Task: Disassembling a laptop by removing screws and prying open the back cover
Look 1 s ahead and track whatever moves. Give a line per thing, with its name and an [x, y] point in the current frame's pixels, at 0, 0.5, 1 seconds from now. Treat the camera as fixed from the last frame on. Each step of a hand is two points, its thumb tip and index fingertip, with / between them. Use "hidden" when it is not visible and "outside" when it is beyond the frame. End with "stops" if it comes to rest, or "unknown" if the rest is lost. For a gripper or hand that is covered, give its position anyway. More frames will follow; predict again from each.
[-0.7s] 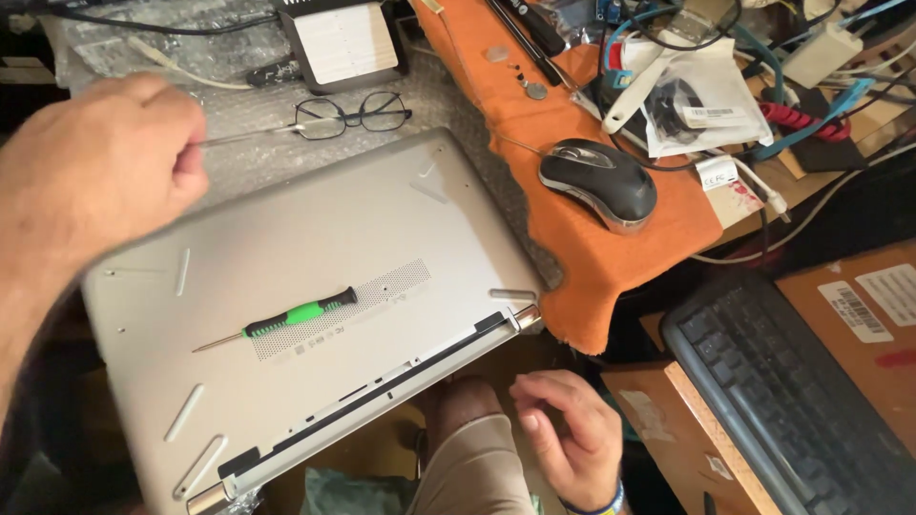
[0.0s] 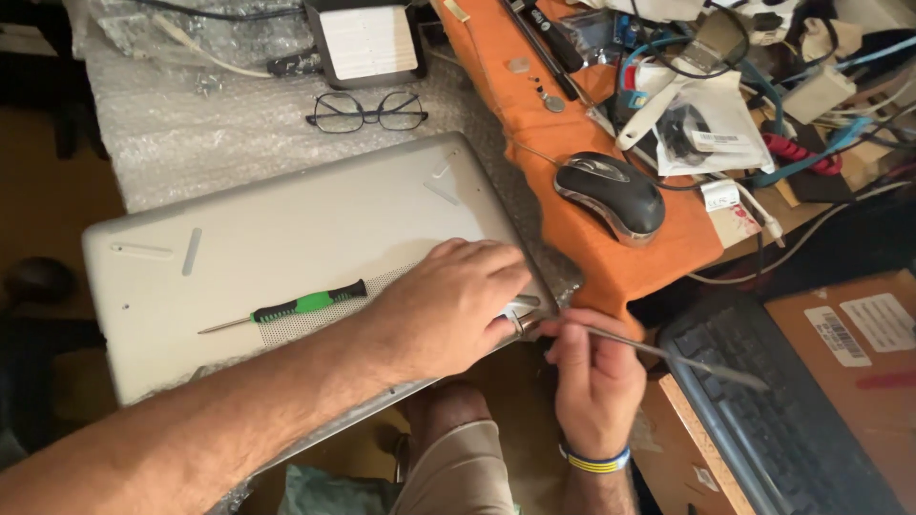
left hand: [512, 331]/[525, 287] [492, 349]/[515, 289] [491, 345]/[515, 290]

